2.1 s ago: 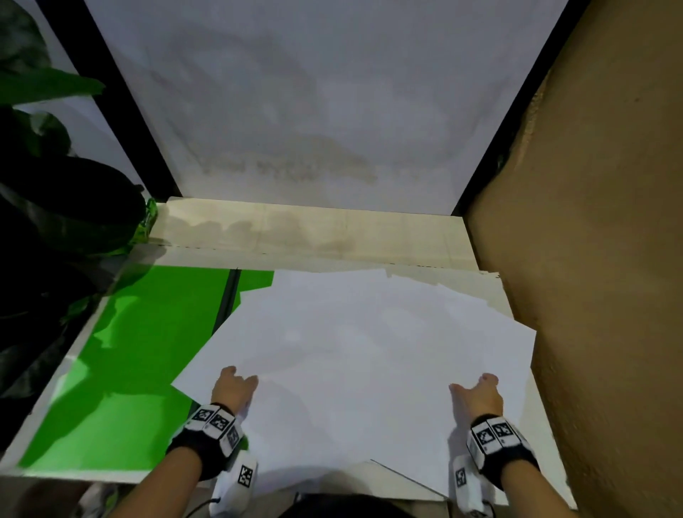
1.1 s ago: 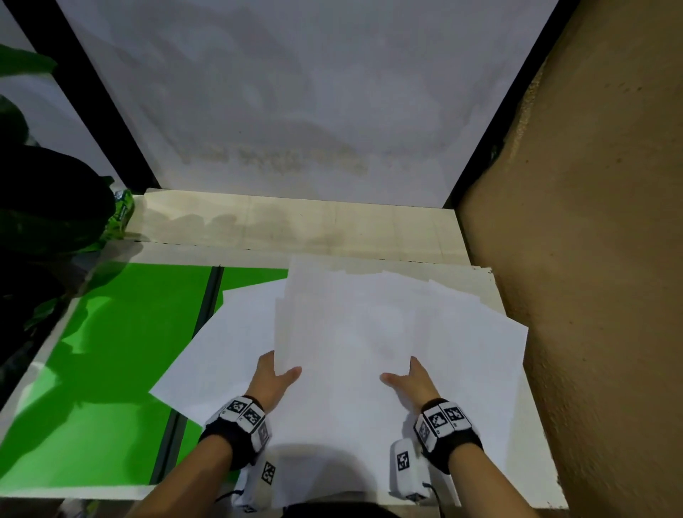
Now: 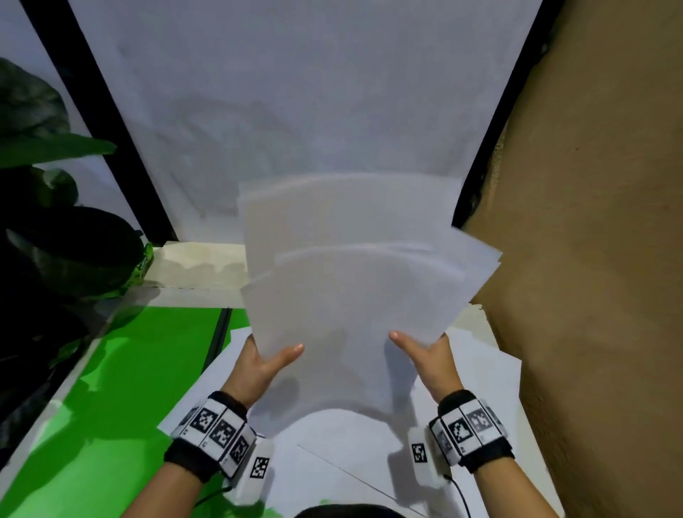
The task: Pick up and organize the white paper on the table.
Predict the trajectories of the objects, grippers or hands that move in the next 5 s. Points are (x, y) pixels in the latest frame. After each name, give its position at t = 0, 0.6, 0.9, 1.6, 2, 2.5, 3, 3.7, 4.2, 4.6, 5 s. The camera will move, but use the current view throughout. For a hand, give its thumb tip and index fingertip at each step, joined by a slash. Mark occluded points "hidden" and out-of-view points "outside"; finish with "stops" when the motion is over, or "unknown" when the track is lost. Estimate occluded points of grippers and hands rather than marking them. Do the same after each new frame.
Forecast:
stack of white paper: (350, 304) (344, 361) (339, 343) (345, 354) (312, 364) (307, 369) (311, 361) (310, 368) (343, 330) (342, 321) (352, 317)
loose white sheets: (480, 379) (480, 379) (480, 379) (480, 379) (480, 379) (433, 396) (438, 351) (435, 268) hidden hidden hidden
left hand: (303, 353)/(298, 323) (310, 379)/(297, 344) (305, 355)/(296, 329) (299, 371)/(297, 370) (262, 388)/(263, 383) (255, 394)/(258, 386) (260, 385)/(267, 380) (285, 343)/(295, 333) (276, 338)/(285, 344) (242, 303)/(281, 302) (320, 323)/(310, 307)
right hand: (389, 333)/(399, 317) (392, 346)/(398, 334) (388, 335)/(389, 324) (390, 328)/(389, 325) (474, 430)/(525, 440) (461, 426)/(470, 419) (495, 357)/(491, 355) (496, 308)/(493, 301) (423, 350)/(418, 337) (418, 336)/(419, 312) (388, 319)/(397, 304)

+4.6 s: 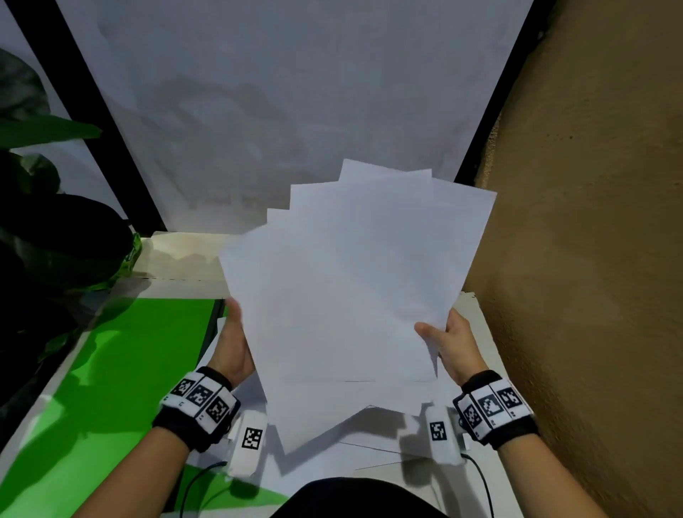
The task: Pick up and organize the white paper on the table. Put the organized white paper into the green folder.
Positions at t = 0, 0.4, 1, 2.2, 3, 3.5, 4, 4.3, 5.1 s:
stack of white paper: (341, 310) (350, 306) (348, 309) (342, 325) (342, 331) (339, 333) (335, 336) (315, 336) (257, 357)
loose white sheets: hidden hidden hidden hidden hidden hidden hidden (416, 361) (379, 349)
left hand: (241, 293)/(280, 292) (320, 312)/(309, 296) (307, 316)/(296, 299) (280, 275)/(307, 268) (288, 286)/(305, 272) (308, 332)/(298, 314) (294, 341)/(291, 327) (266, 354)/(266, 349) (215, 389)/(216, 384)
right hand: (416, 324)/(417, 300) (386, 308)/(395, 292) (387, 314)/(395, 301) (431, 263)/(400, 276) (409, 284)/(397, 282) (376, 326)/(383, 311) (372, 332)/(377, 322) (397, 331)/(402, 321) (417, 362)/(420, 352)

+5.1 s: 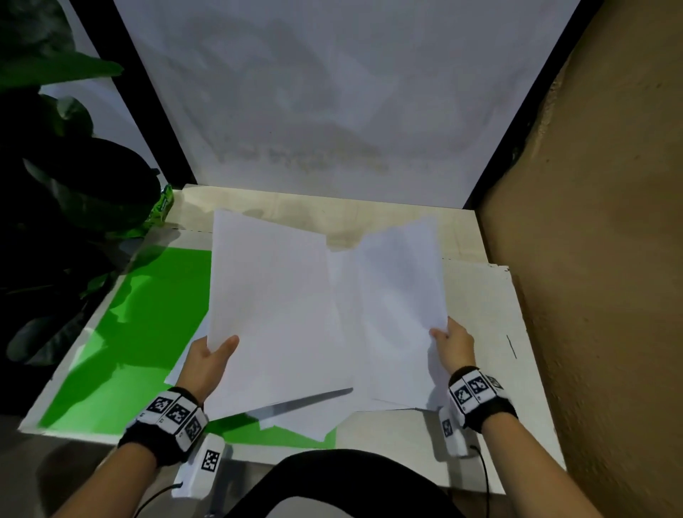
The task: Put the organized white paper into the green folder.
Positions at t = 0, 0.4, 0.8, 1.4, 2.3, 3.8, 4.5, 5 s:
stack of white paper: (275, 312) (302, 297) (299, 289) (304, 292) (368, 270) (365, 287) (363, 293) (361, 293)
loose white sheets: (397, 315) (421, 300) (451, 272) (506, 239) hidden hidden hidden hidden
left hand: (234, 337)/(236, 333) (261, 317)/(259, 312) (261, 308)/(261, 304) (263, 311)/(262, 307) (310, 254)/(314, 259) (312, 219)/(325, 209) (316, 235)/(317, 207) (307, 226)/(311, 217)
right hand: (436, 331)/(441, 322) (470, 306)/(470, 304) (510, 282)/(511, 291) (578, 256)/(580, 259) (433, 288)/(432, 263) (459, 225)/(433, 239) (430, 240)/(427, 237) (416, 253)/(414, 250)

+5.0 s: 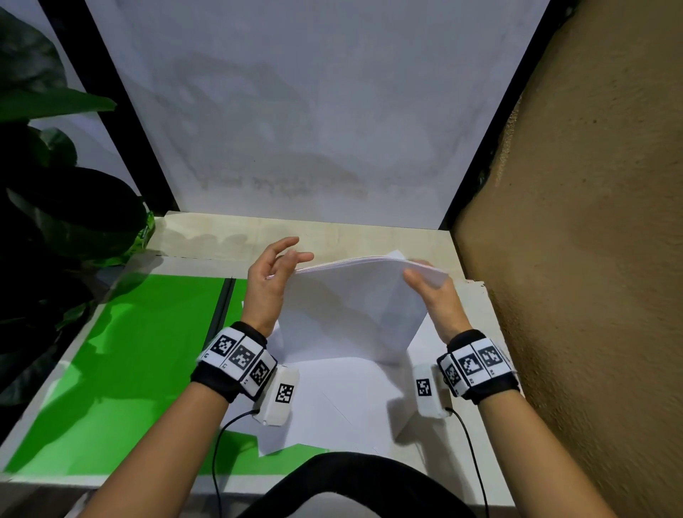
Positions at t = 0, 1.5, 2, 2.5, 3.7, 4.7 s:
stack of white paper: (350, 310) (249, 334) (238, 348) (230, 346) (278, 321) (303, 336)
loose white sheets: (341, 404) (385, 331) (376, 329) (369, 330) (466, 251) (412, 267)
left hand: (298, 247)/(300, 240) (211, 368)/(211, 366) (199, 388)/(201, 384) (191, 388)/(193, 382) (246, 347)/(243, 343) (277, 317)/(285, 312)
right hand: (400, 270)/(398, 268) (386, 369)/(442, 362) (408, 373)/(428, 359) (396, 362)/(406, 353) (514, 297)/(514, 302) (453, 303)/(456, 300)

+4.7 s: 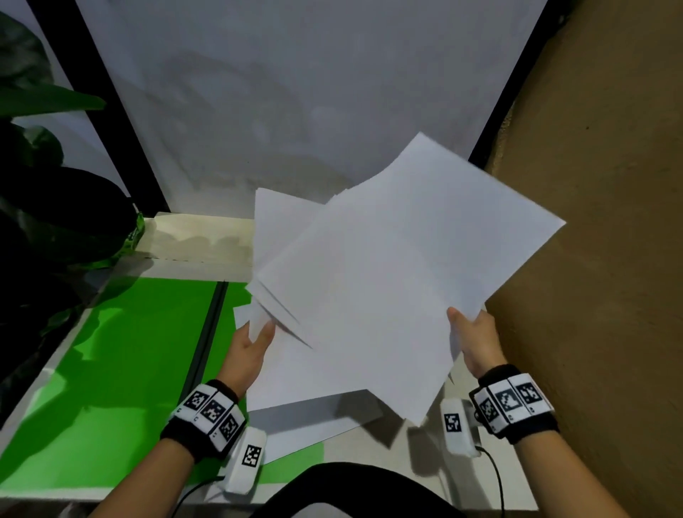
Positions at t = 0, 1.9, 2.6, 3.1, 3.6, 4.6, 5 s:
stack of white paper: (299, 342) (329, 319) (333, 320) (339, 349) (324, 328) (325, 309) (326, 301)
left hand: (272, 323)/(280, 317) (270, 363)/(264, 354) (285, 346)/(274, 342) (281, 380)/(270, 394) (281, 339)/(279, 361) (284, 338)/(273, 325) (298, 334)/(285, 317)
right hand: (450, 308)/(452, 304) (418, 322)/(431, 309) (404, 335)/(412, 326) (428, 358)/(423, 361) (403, 342)/(409, 335) (402, 338)/(397, 328) (375, 347)/(390, 337)

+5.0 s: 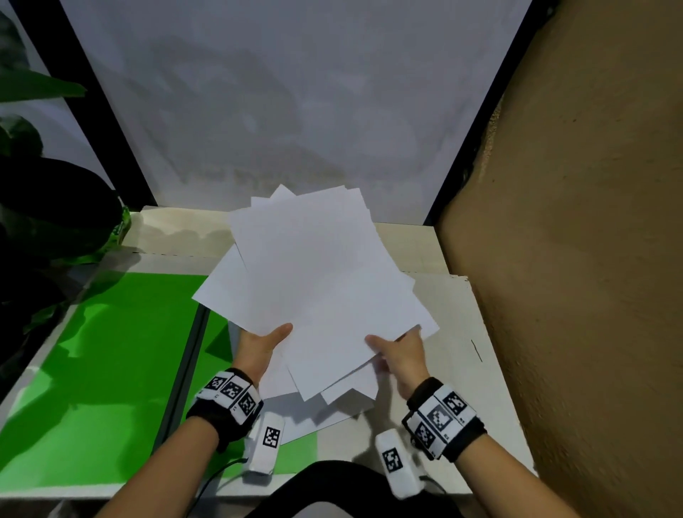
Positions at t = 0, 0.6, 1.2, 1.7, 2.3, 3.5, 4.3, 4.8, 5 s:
stack of white paper: (318, 294) (327, 272) (342, 252) (333, 273) (325, 297) (317, 303) stops
left hand: (291, 327)/(277, 310) (289, 300)/(262, 328) (311, 290)/(295, 297) (299, 288)/(288, 268) (286, 308)/(274, 296) (282, 285)/(274, 278) (271, 277)/(274, 268) (260, 255)/(273, 256) (254, 253)/(271, 245)
right hand: (368, 338)/(382, 328) (397, 292)/(410, 270) (372, 303)/(383, 302) (374, 288)/(380, 275) (363, 303)/(365, 295) (371, 267)/(371, 267) (390, 238)/(385, 251) (395, 252)/(389, 254) (389, 249)/(381, 255)

